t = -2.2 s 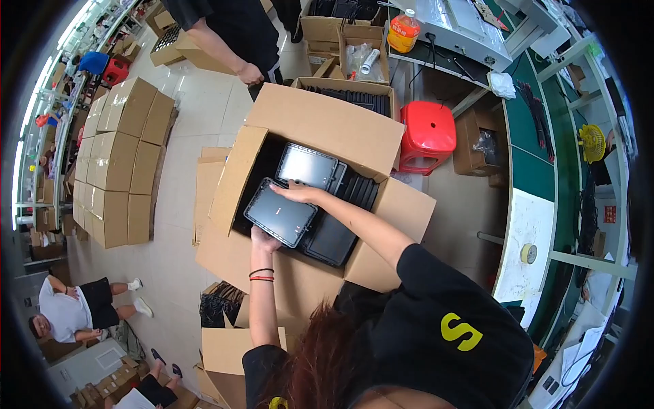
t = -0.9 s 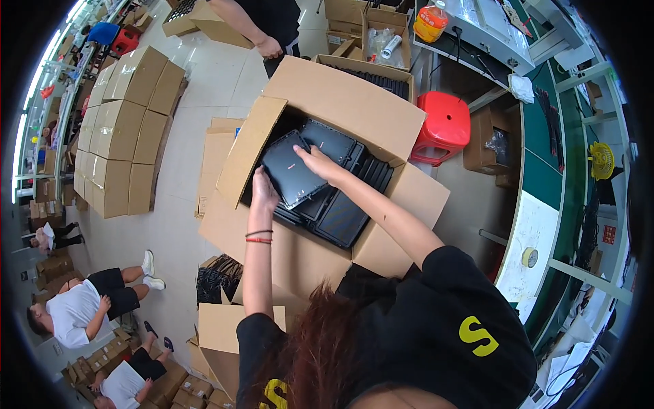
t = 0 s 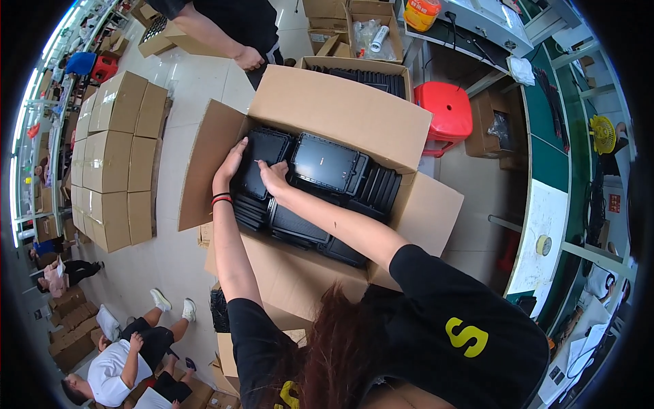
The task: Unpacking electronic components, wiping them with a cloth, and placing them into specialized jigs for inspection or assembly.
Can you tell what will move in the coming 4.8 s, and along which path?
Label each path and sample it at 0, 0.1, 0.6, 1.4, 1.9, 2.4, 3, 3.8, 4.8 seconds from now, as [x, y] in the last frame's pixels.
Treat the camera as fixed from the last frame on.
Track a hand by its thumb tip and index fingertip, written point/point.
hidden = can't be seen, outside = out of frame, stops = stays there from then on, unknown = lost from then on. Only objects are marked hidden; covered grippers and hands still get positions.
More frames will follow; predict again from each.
stack of black tablet shells: [262, 162] [262, 159] [273, 154] [297, 175] hidden hidden hidden hidden hidden
left hand: [247, 137]/[246, 136] [246, 140]/[244, 139] [252, 151]/[251, 138] [428, 262]/[420, 248] [462, 309]/[460, 303] [514, 290]/[511, 281] [521, 285]/[509, 285] [490, 360]/[489, 352] [477, 369]/[466, 369]
right hand: [260, 158]/[287, 159] [257, 159]/[282, 160] [278, 164]/[282, 173] [496, 270]/[492, 279] [479, 351]/[475, 351] [467, 353]/[464, 349] [514, 302]/[495, 300] [469, 377]/[462, 379] [465, 383]/[454, 378]

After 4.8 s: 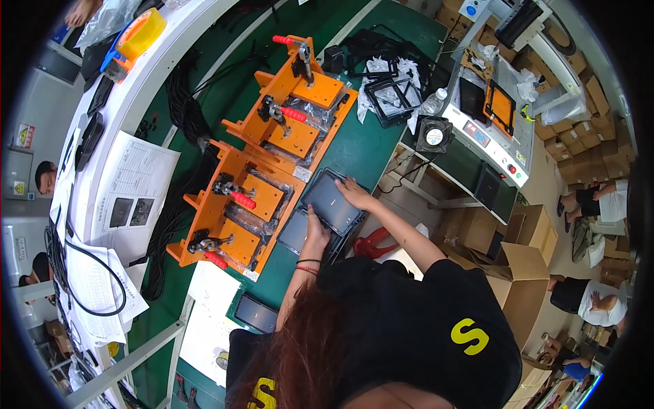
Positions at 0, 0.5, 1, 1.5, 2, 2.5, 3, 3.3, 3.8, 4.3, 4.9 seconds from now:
stack of black tablet shells: [332, 202] [328, 206] [298, 245] [256, 330] [253, 319] [249, 326] [235, 348] [243, 348] [258, 347] [305, 344] [433, 358]
left hand: [309, 203]/[325, 201] [300, 210]/[324, 200] [286, 265]/[299, 247] [239, 333]/[251, 317] [231, 321]/[248, 312] [231, 330]/[252, 312] unknown
right hand: [334, 180]/[345, 177] [323, 193]/[338, 176] [293, 269]/[290, 234] [252, 323]/[256, 299] [253, 304]/[268, 289] [243, 316]/[268, 294] [243, 346]/[247, 319] [229, 318]/[227, 314] [247, 308]/[251, 312] [302, 339]/[331, 315] [408, 343]/[438, 331]

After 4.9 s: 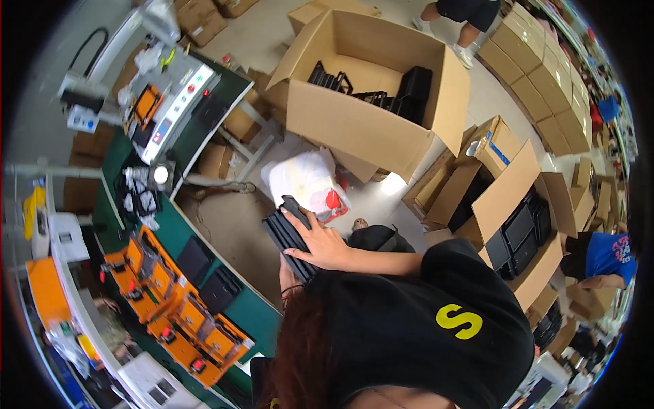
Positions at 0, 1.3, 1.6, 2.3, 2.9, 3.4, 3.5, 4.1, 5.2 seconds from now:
stack of black tablet shells: [291, 237] [387, 184] [430, 249] [476, 319] [506, 323] [533, 326] [536, 325] [511, 289] [502, 312]
right hand: [288, 252]/[289, 209] [369, 189]/[405, 187] [394, 243]/[433, 248] [460, 305]/[475, 320] [501, 316]/[504, 332] [523, 323]/[526, 329] [529, 326]/[531, 330] [503, 289]/[493, 293] [483, 306]/[474, 299]

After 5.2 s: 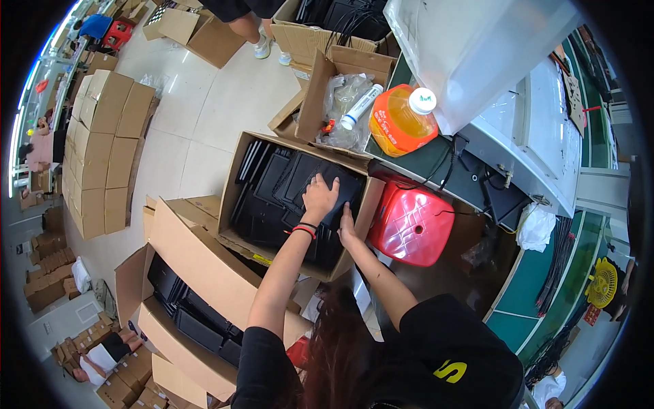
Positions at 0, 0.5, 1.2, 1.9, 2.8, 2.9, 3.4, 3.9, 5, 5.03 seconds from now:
stack of black tablet shells: [335, 194] [338, 192] [269, 269] hidden hidden hidden hidden hidden hidden hidden
left hand: [335, 179]/[316, 176] [328, 188]/[310, 181] [358, 305]/[348, 273] outside outside outside outside outside outside outside
right hand: [347, 201]/[344, 206] [343, 203]/[357, 210] [376, 269]/[374, 273] [345, 396]/[345, 388] outside outside outside outside outside outside

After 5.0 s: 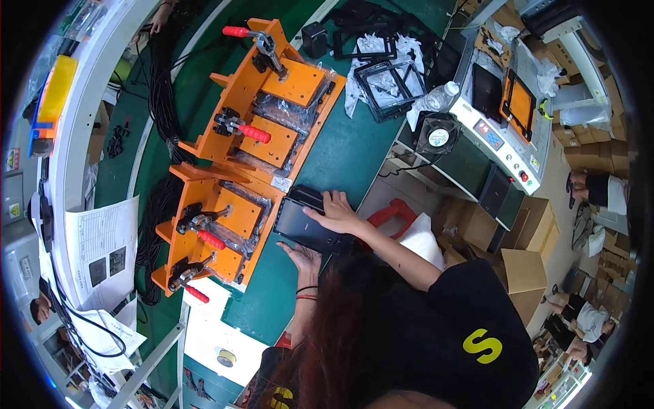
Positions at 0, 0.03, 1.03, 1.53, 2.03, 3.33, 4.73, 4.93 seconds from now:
stack of black tablet shells: [313, 221] [312, 222] [434, 348] outside outside outside [406, 406] outside
left hand: [276, 241]/[302, 224] [276, 242]/[301, 225] [412, 308]/[413, 318] [421, 385]/[413, 387] outside outside [422, 408]/[419, 404] outside/[420, 404]
right hand: [306, 211]/[329, 195] [303, 216]/[326, 195] [424, 368]/[443, 377] outside outside outside/[346, 407] outside outside

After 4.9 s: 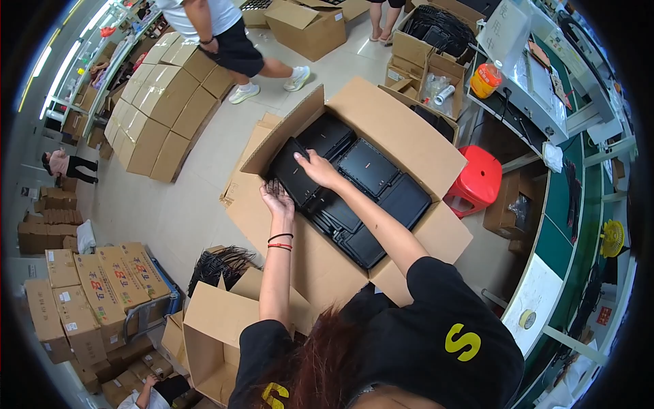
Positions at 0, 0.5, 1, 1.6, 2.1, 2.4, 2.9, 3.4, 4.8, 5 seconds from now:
single black tablet shell: hidden [293, 177] [293, 177] [290, 173] [288, 179] [288, 174] [337, 208] [349, 233] hidden hidden
left hand: [259, 183]/[268, 178] [321, 160]/[327, 154] [335, 178]/[325, 174] [332, 351]/[324, 351] [355, 344]/[349, 343] [355, 339]/[351, 336] [353, 344]/[353, 338] [353, 331]/[355, 324] [416, 395]/[422, 389] [397, 391]/[403, 387]
right hand: [295, 154]/[308, 152] [362, 140]/[365, 141] [355, 159]/[357, 152] [297, 178]/[311, 165] [297, 173]/[300, 163] [292, 163]/[292, 167] [360, 192]/[349, 198] [370, 223]/[366, 214] [376, 406]/[368, 407] [351, 400]/[343, 400]

